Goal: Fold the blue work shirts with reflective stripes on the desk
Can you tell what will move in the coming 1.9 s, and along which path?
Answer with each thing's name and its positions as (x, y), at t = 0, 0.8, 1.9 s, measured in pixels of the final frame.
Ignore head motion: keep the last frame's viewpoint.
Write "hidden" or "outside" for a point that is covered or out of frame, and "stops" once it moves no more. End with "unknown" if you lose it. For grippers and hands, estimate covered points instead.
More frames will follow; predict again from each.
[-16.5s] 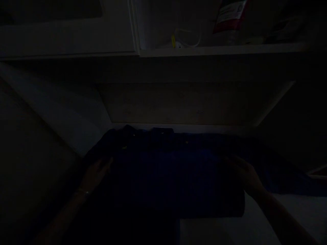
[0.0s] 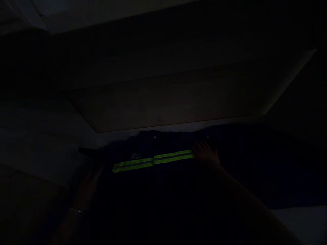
blue work shirt with reflective stripes: (157, 191) (165, 187) (171, 194)

